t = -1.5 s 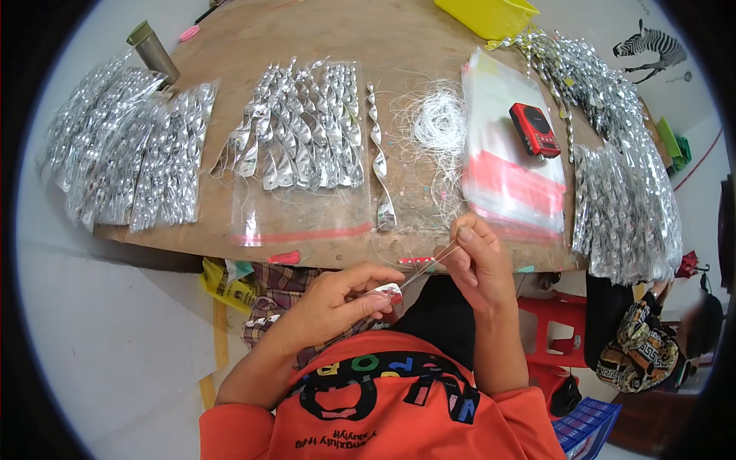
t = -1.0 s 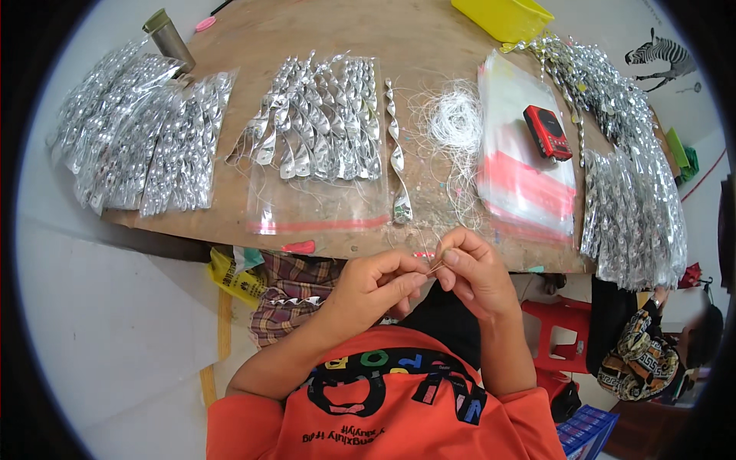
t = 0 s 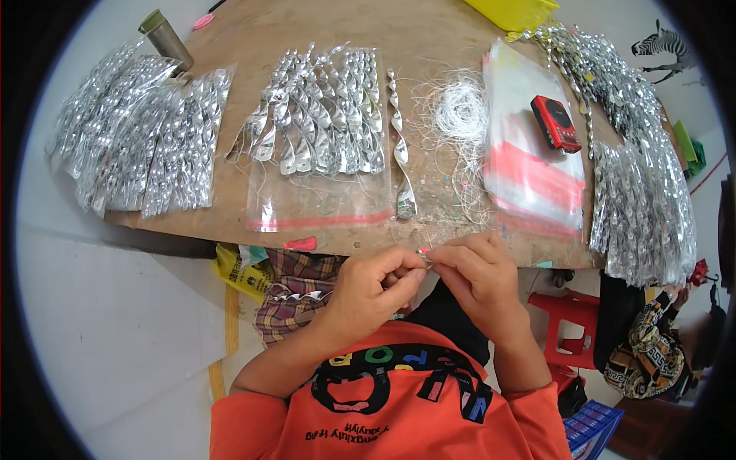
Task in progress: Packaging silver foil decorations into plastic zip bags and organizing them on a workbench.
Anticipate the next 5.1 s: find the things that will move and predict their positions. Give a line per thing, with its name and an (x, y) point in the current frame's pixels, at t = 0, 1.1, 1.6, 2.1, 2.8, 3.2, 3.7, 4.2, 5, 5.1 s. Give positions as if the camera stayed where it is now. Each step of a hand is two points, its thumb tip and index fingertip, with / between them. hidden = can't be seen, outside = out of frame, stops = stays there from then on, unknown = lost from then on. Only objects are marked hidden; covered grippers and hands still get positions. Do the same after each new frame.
twisted silver foil strip: (311, 296) (317, 295) (314, 289) (304, 302) (314, 298) (314, 299) (310, 300) (315, 302) (326, 252) (358, 186)
piece of white string: (428, 262) (433, 263) (424, 257) (430, 259) (433, 268) (442, 261) (443, 271) (434, 263) (435, 228) (420, 239)
left hand: (418, 276)/(421, 272) (421, 269)/(426, 265) (413, 267)/(413, 263) (419, 267)/(422, 267) (423, 271)/(423, 268) (419, 273)/(424, 265) (419, 270)/(423, 270) (425, 273)/(429, 271) (393, 249)/(402, 232) (392, 202)/(402, 188)
right hand: (441, 266)/(439, 255) (445, 272)/(444, 263) (434, 264)/(434, 254) (438, 269)/(441, 263) (437, 275)/(440, 263) (458, 259)/(461, 254) (432, 279)/(434, 245) (439, 275)/(443, 269) (468, 226)/(467, 219) (452, 234)/(452, 229)

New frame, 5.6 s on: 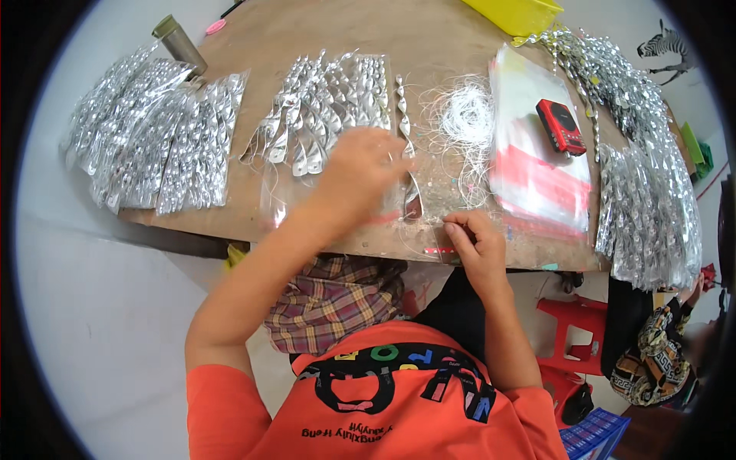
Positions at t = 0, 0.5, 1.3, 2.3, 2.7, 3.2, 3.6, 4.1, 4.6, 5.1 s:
twisted silver foil strip: (385, 144) (419, 117) (419, 117) (430, 132) (429, 154) (424, 164) (431, 163) (432, 156) stops
twisted silver foil strip: (407, 140) (407, 140) (422, 131) (433, 148) (430, 173) (421, 185) (429, 177) stops
piece of white string: (419, 232) (417, 232) (433, 209) (472, 241) (473, 254) (473, 267) (470, 264) (470, 268) (478, 273) (482, 276)
left hand: (393, 176)/(405, 172) (409, 208)/(415, 202) (421, 210)/(430, 200) (449, 233)/(462, 223) (454, 284)/(477, 256) (455, 274)/(461, 262) (454, 263)/(459, 259) (462, 258)/(468, 255) (467, 276)/(469, 275) (468, 283)/(471, 279)
right hand: (452, 228)/(452, 222) (453, 296)/(452, 288) (425, 227)/(433, 211) (479, 259)/(465, 263) (461, 279)/(456, 276) (490, 269)/(486, 268) (487, 268)/(487, 264) (481, 278)/(485, 272) (486, 280)/(491, 273) (492, 280)/(499, 272)

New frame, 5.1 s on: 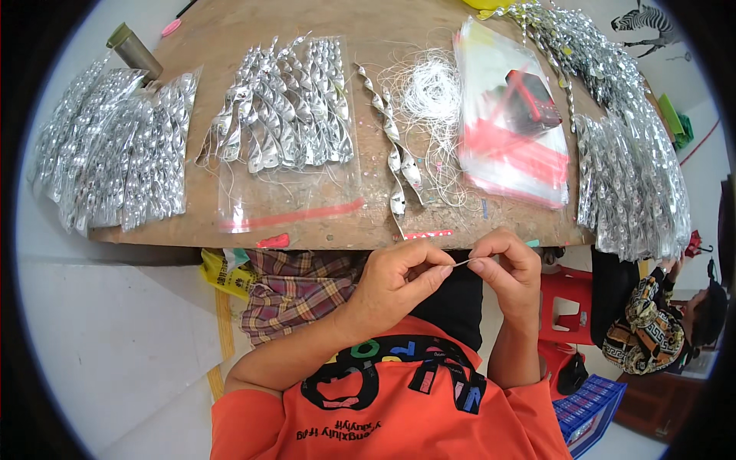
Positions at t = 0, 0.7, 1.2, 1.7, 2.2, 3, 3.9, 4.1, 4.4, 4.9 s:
piece of white string: (460, 263) (452, 264) (451, 251) (447, 251) (453, 252) (441, 253) (448, 255) (446, 256) (449, 255) (445, 245)
left hand: (445, 272)/(448, 266) (442, 271)/(441, 270) (435, 262)/(433, 255) (438, 261)/(438, 255) (436, 257)/(444, 247) (435, 263)/(434, 256) (437, 256)/(442, 255) (439, 256)/(441, 255) (439, 257)/(442, 255) (432, 255)/(436, 251)
right hand: (471, 266)/(478, 257) (457, 269)/(455, 252) (475, 261)/(479, 243) (454, 256)/(456, 249) (456, 257)/(458, 249) (454, 257)/(454, 245) (455, 256)/(455, 249) (457, 255)/(458, 250) (461, 251)/(461, 249) (441, 268)/(442, 242)

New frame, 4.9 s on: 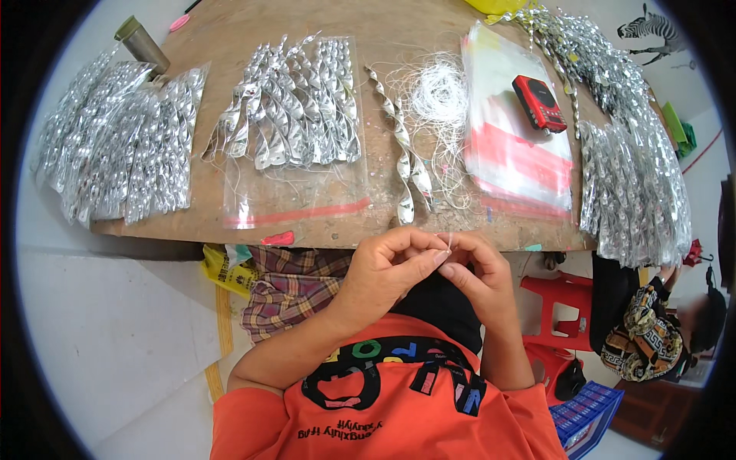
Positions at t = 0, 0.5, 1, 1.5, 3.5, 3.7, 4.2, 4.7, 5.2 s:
twisted silver foil strip: (405, 136) (411, 144) (412, 133) (406, 135) (465, 128) (524, 130) (516, 138) (428, 154) (380, 153)
twisted silver foil strip: (404, 162) (410, 172) (408, 155) (400, 139) (462, 141) (518, 140) (514, 151) (435, 160) (387, 151)
piece of white string: (449, 246) (455, 252) (430, 232) (394, 215) (441, 264) (448, 262) (461, 276) (414, 294) (420, 271)
tied pair of silver foil spirals: (270, 112) (270, 112) (270, 112) (270, 112) (219, 27) (247, 33) (400, 126) (411, 142) (411, 142)
tied pair of silver foil spirals: (238, 107) (238, 107) (238, 107) (238, 107) (211, 37) (222, 41) (390, 122) (387, 141) (387, 141)
left hand: (436, 255)/(440, 251) (443, 274)/(446, 270) (411, 239)/(418, 235) (396, 261)/(398, 239) (213, 89)/(205, 71) (254, 84)/(246, 74) (423, 160)/(410, 141) (451, 196)/(452, 176) (402, 162)/(410, 148)
right hand: (444, 269)/(446, 243) (461, 234)/(465, 232) (445, 235)/(450, 212) (423, 197)/(432, 173) (463, 256)/(458, 215) (486, 251)/(476, 211) (491, 259)/(479, 228) (448, 268)/(428, 244) (411, 298)/(428, 233)

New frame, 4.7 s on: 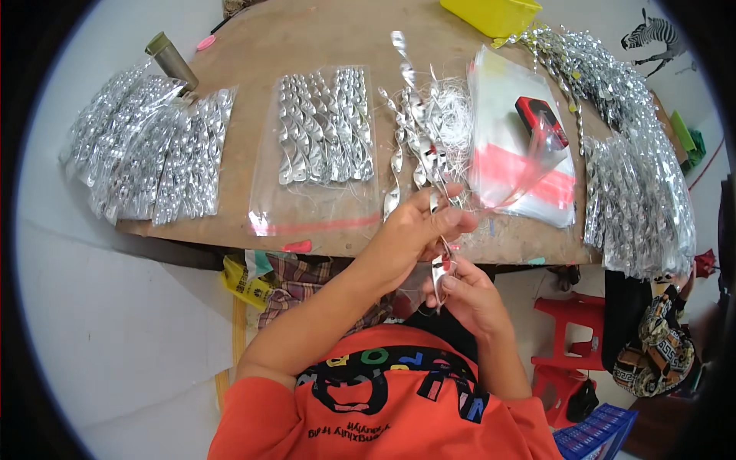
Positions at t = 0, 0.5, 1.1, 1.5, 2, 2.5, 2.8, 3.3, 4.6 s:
twisted silver foil strip: (431, 172) (387, 174) (381, 169) (414, 174) (438, 204) (411, 247) (418, 251) (395, 264) (280, 171)
twisted silver foil strip: (437, 178) (393, 171) (387, 176) (421, 183) (432, 211) (419, 250) (429, 246) (405, 266) (289, 170)
piece of white string: (419, 301) (423, 278) hidden hidden hidden hidden hidden hidden hidden
clear zip bag of foil spirals: (319, 149) (319, 149) (319, 149) (319, 149) (319, 149) (327, 161) (327, 162) (325, 162) (328, 167)
left hand: (450, 209)/(454, 192) (406, 179)/(415, 168) (409, 188)/(411, 172) (446, 234)/(427, 194) (271, 216)/(270, 195) (304, 206)/(302, 201) (310, 201)/(311, 200) (314, 205)/(312, 201) (318, 228)/(316, 221)
right hand: (450, 277)/(433, 256) (415, 304)/(432, 245) (418, 292)/(434, 248) (452, 282)/(447, 271) (477, 311)/(474, 303) (497, 318)/(490, 309) (510, 313)/(502, 295) (484, 312)/(475, 296) (370, 238)/(363, 230)

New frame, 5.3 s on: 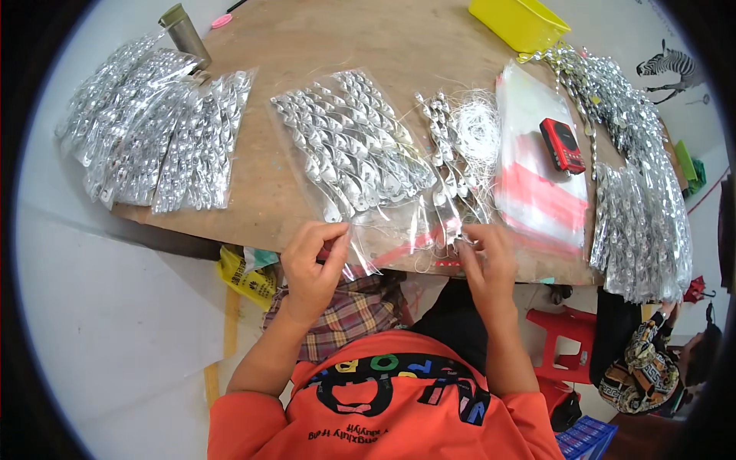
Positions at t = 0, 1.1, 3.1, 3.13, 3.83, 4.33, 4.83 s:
clear zip bag of foil spirals: (359, 167) (358, 171) (355, 171) (354, 171) (348, 163) stops
tied pair of silver foil spirals: (446, 170) (446, 170) (414, 283) (410, 281) (337, 176) (325, 170) (321, 166)
left hand: (343, 237)/(342, 230) (325, 239)/(324, 234) (339, 233)/(341, 224) (338, 234)/(340, 225) (344, 236)/(343, 228) (340, 240)/(339, 231) (344, 243)/(345, 235)
right hand: (453, 250)/(458, 233) (459, 237)/(462, 205) (472, 336)/(456, 321) (470, 335)/(453, 319) (365, 223)/(364, 192) (363, 231)/(357, 203) (355, 238)/(346, 214)

